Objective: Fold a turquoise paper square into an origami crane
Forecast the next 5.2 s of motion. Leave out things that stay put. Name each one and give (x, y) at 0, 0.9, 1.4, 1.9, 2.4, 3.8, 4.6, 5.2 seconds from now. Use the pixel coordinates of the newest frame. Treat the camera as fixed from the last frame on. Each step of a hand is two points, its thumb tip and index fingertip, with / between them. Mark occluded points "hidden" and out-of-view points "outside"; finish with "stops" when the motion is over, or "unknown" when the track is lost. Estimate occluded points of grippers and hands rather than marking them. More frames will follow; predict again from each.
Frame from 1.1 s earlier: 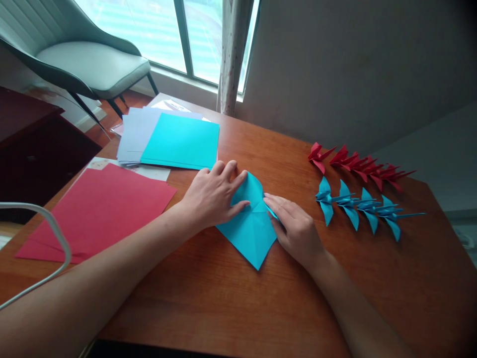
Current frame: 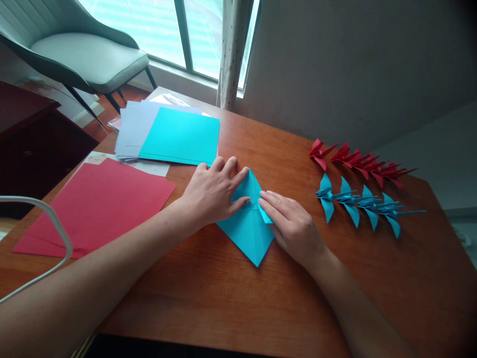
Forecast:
left hand: (250, 197)/(248, 169) (250, 197)/(248, 169) (247, 207)/(251, 192) (250, 215)/(251, 202) stops
right hand: (271, 216)/(256, 202) (264, 218)/(249, 206) (265, 216)/(250, 206) (272, 218)/(261, 196) (275, 203)/(267, 198) (257, 178)/(262, 181) (257, 182)/(265, 186) (250, 166)/(257, 170)

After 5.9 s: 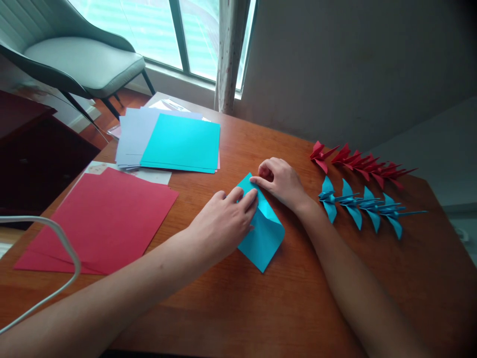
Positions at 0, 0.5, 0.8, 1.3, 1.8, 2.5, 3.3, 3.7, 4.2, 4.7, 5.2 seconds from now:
creased turquoise paper square: (256, 220) (257, 220) (256, 221) (258, 215) (260, 213) (252, 207) (250, 208) (253, 208) stops
left hand: (253, 224)/(256, 202) (253, 225)/(259, 200) (252, 225)/(257, 202) (254, 219)/(247, 203) (255, 216)/(257, 194) (240, 187)/(241, 172) (236, 184)/(234, 177) (245, 177)/(242, 166) (259, 180)/(256, 177) (250, 185)/(251, 173) (243, 198)/(254, 181)
right hand: (252, 176)/(263, 178) (262, 196)/(272, 191) (250, 168)/(260, 170) (284, 181)/(272, 175) (284, 191)/(273, 183) (262, 204)/(258, 191) (264, 206)/(262, 200) (264, 206)/(260, 202) (265, 203)/(259, 199) (267, 202)/(262, 199) (270, 199)/(264, 191)

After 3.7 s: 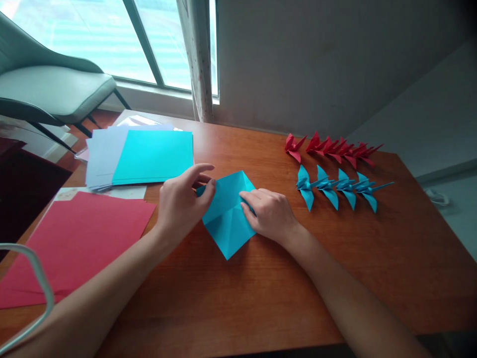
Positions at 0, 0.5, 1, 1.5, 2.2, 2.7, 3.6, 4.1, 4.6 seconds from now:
creased turquoise paper square: (232, 209) (233, 210) (231, 211) (235, 211) (238, 212) (241, 215) (251, 220) stops
left hand: (216, 180)/(215, 170) (228, 181)/(229, 179) (223, 187)/(225, 175) (221, 200)/(230, 183) (222, 205)/(232, 182) (229, 209)/(241, 185) (232, 219)/(243, 196) (237, 223)/(252, 203) (236, 222)/(248, 200)
right hand: (243, 205)/(241, 201) (244, 202)/(240, 198) (246, 200)/(242, 198) (249, 197)/(244, 190) (250, 196)/(245, 191) (249, 198)/(246, 193) (249, 198)/(248, 199) (251, 196)/(247, 195) (250, 198)/(243, 184)

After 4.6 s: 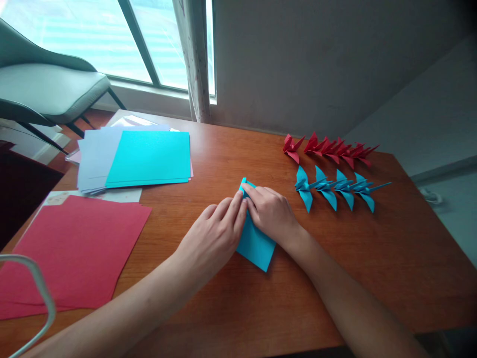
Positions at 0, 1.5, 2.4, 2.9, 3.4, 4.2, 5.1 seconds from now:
creased turquoise paper square: (252, 222) (246, 220) (245, 221) (248, 222) (247, 224) (239, 220) (238, 220)
left hand: (234, 224)/(247, 202) (232, 219)/(241, 196) (235, 223)/(245, 202) (235, 225)/(245, 204) (238, 226)/(247, 205) (226, 208)/(232, 188) (226, 211)/(233, 190)
right hand: (248, 199)/(241, 186) (248, 199)/(243, 182) (249, 197)/(244, 180) (251, 196)/(245, 180) (249, 197)/(242, 182) (243, 205)/(236, 199) (241, 205)/(233, 191)

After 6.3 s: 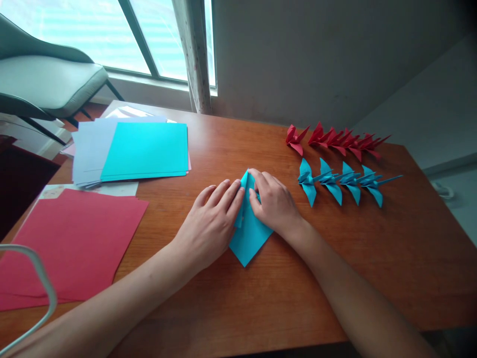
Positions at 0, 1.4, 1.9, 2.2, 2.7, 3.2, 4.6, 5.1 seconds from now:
left hand: (235, 218)/(245, 191) (253, 230)/(247, 195) stops
right hand: (253, 189)/(248, 171) (250, 190)/(244, 174) (248, 188)/(244, 171) (247, 187)/(244, 171) (249, 185)/(247, 170) (249, 186)/(245, 170) (240, 177)/(248, 171) (249, 161)/(252, 166)

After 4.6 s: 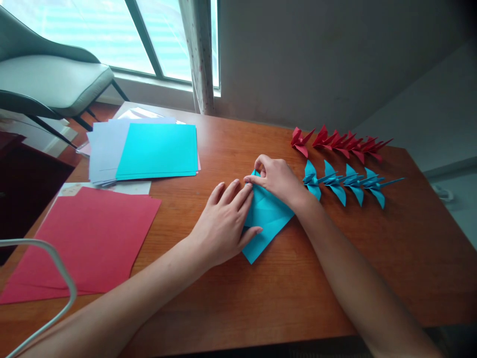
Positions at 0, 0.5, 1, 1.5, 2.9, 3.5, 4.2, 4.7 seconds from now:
left hand: (262, 228)/(255, 193) (262, 229)/(254, 194) (263, 231)/(255, 197) (263, 234)/(255, 200) (265, 239)/(255, 199) unknown
right hand: (247, 177)/(255, 171) (256, 162)/(259, 167) (249, 173)/(258, 169) (245, 179)/(257, 169) (244, 188)/(237, 160) (258, 158)/(256, 151) (261, 158)/(255, 155) (268, 188)/(264, 171)

